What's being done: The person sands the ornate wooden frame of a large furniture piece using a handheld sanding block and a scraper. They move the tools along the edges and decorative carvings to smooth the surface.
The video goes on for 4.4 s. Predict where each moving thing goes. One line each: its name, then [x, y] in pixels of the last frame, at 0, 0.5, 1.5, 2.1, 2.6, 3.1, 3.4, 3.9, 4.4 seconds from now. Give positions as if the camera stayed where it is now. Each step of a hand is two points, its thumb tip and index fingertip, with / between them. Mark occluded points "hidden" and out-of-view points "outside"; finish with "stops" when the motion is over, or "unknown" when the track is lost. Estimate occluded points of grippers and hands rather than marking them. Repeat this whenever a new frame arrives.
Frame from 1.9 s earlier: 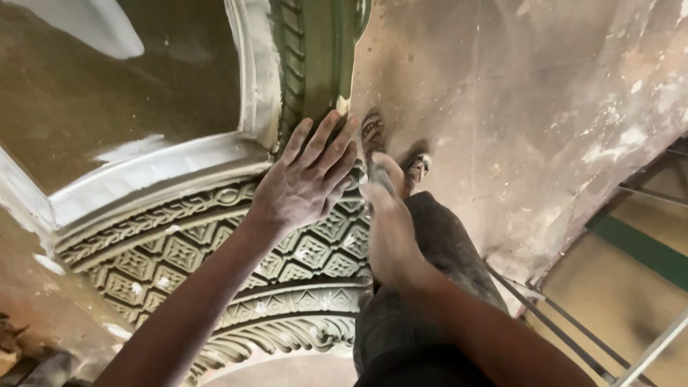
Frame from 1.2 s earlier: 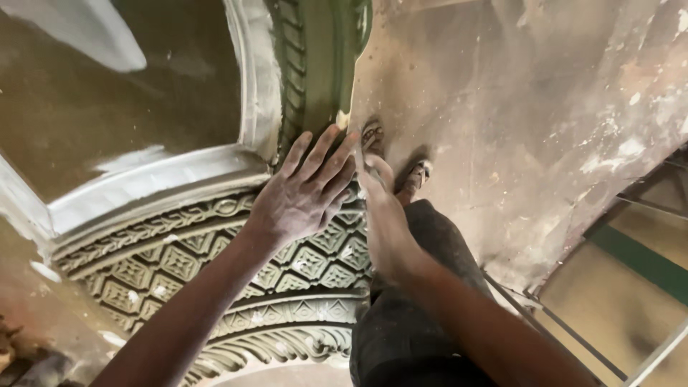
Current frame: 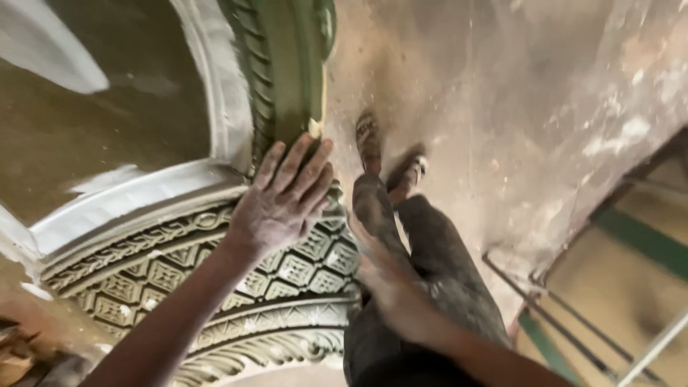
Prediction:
folded grey sandpaper pad: [348, 208] [361, 251] [355, 191] [353, 200] [351, 208] [357, 205] [347, 183] [375, 197] hidden
right hand: [369, 254]/[367, 227] [376, 269]/[363, 223] [372, 214]/[349, 173] [344, 215]/[334, 188] [349, 215]/[325, 181] [371, 217]/[348, 167] [356, 218]/[343, 166] [390, 203]/[379, 162] [350, 236]/[353, 172]

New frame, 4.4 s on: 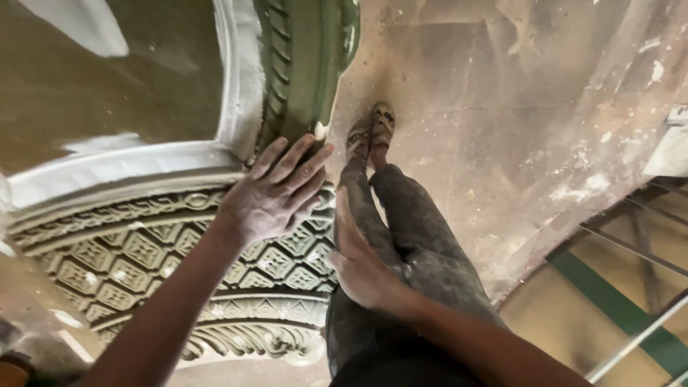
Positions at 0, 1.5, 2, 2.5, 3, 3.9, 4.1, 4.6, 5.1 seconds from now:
folded grey sandpaper pad: hidden [358, 185] [344, 190] [345, 186] [344, 189] [345, 191] [342, 190] [338, 198] [338, 187]
left hand: [318, 205]/[322, 171] [318, 205]/[322, 173] [319, 206]/[322, 173] [311, 210]/[323, 173] [313, 205]/[324, 169] [303, 210]/[323, 170] [305, 208]/[319, 174] [305, 213]/[316, 183] [311, 207]/[320, 179]
right hand: [331, 239]/[345, 181] [359, 208]/[362, 182] [341, 189]/[348, 173] [342, 185]/[351, 168] [343, 192]/[350, 167] [347, 203]/[353, 179] [338, 194]/[344, 168] [335, 205]/[338, 180] [343, 196]/[336, 180]

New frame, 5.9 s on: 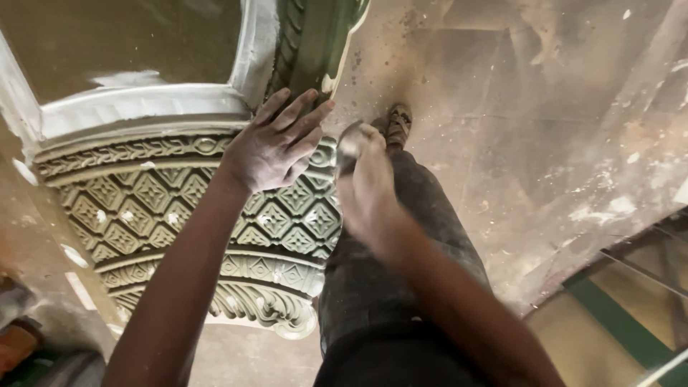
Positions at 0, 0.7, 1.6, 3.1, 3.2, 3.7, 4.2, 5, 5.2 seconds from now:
folded grey sandpaper pad: [348, 151] [384, 147] [429, 170] [354, 153] [341, 149] [350, 153] [334, 141] [377, 192] [368, 190]
left hand: [309, 153]/[317, 133] [305, 157]/[313, 124] [368, 208]/[337, 190] [330, 207]/[330, 205] [333, 208]/[333, 207] [338, 219]/[337, 216] [340, 219]/[340, 218] [341, 211]/[339, 236] [340, 215]/[340, 236]
right hand: [359, 149]/[351, 141] [403, 155]/[391, 142] [426, 184]/[413, 167] [358, 158]/[351, 146] [350, 152]/[341, 142] [355, 156]/[343, 149] [344, 144]/[325, 132] [367, 194]/[376, 196] [360, 193]/[369, 195]

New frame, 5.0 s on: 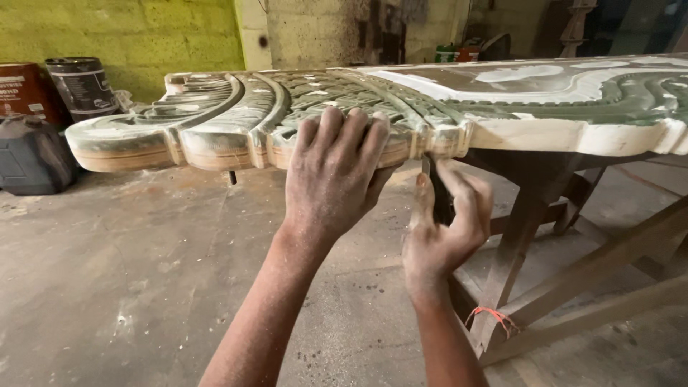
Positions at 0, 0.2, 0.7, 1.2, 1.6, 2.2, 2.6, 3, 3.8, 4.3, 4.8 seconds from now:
folded grey sandpaper pad: [432, 185] [438, 160] [431, 191] [428, 226] [411, 237] [414, 240] [424, 202] [419, 169] [420, 181] [421, 160] [464, 245]
left hand: [388, 157]/[374, 120] [381, 156]/[374, 121] [384, 159]/[372, 122] [376, 161]/[374, 122] [392, 180]/[387, 141] [393, 232]/[393, 222] [404, 194]/[393, 204] [364, 141]/[334, 126] [349, 135]/[331, 117] [343, 136]/[331, 119] [369, 178]/[381, 149]
right hand: [428, 169]/[442, 157] [432, 150]/[438, 151] [431, 165]/[434, 160] [412, 218]/[426, 203] [436, 216]/[430, 207] [379, 263]/[419, 240] [411, 216]/[429, 198] [408, 161]/[426, 152] [417, 147]/[420, 145] [414, 131]/[418, 121] [483, 215]/[485, 203]

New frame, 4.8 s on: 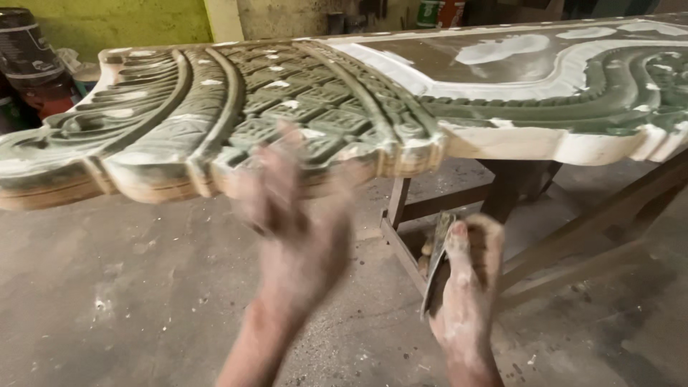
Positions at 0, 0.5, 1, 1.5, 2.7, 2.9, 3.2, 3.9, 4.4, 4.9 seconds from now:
folded grey sandpaper pad: [437, 263] [471, 292] [502, 181] [459, 162] [511, 50] [542, 50] [560, 52] [559, 56] [558, 71] [560, 76]
left hand: [336, 201]/[348, 173] [449, 273]/[448, 265] [428, 189]/[429, 177] [374, 180]/[405, 134] [421, 140]/[428, 113] [418, 131]/[422, 121] [431, 122]/[442, 92] [412, 134]/[414, 101] [419, 123]/[418, 125] [418, 111]/[427, 93]
right hand: [457, 234]/[460, 218] [507, 326]/[470, 257] [510, 200]/[508, 158] [461, 176]/[469, 135] [526, 72]/[518, 52] [541, 79]/[532, 54] [561, 76]/[564, 57] [557, 88]/[566, 63] [554, 101]/[560, 80] [559, 106]/[559, 93]

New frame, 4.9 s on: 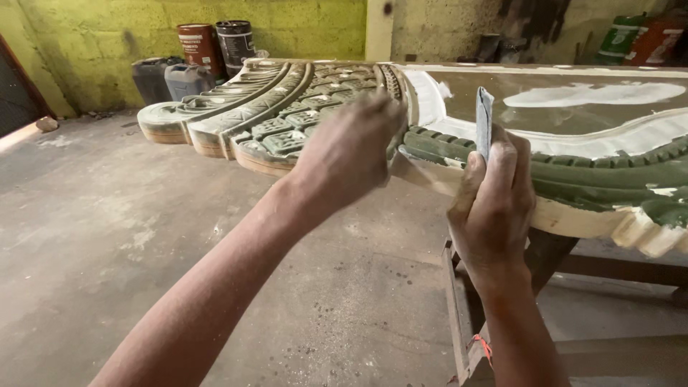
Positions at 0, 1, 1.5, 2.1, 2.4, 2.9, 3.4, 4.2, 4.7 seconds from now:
folded grey sandpaper pad: [484, 127] [420, 205] [403, 160] [400, 198] [421, 167] [385, 172] [360, 222] [385, 193] [380, 180]
left hand: [375, 134]/[388, 122] [352, 151]/[350, 157] [351, 158]/[353, 151] [349, 157]/[353, 150] [347, 157]/[352, 151] [349, 155]/[351, 150] [342, 161]/[348, 152] stops
right hand: [479, 154]/[484, 143] [404, 218]/[427, 192] [395, 195]/[409, 166] [392, 218]/[406, 191] [408, 205]/[425, 182] [383, 196]/[407, 160] [375, 219]/[387, 187] [378, 212]/[395, 176] [377, 206]/[379, 177]

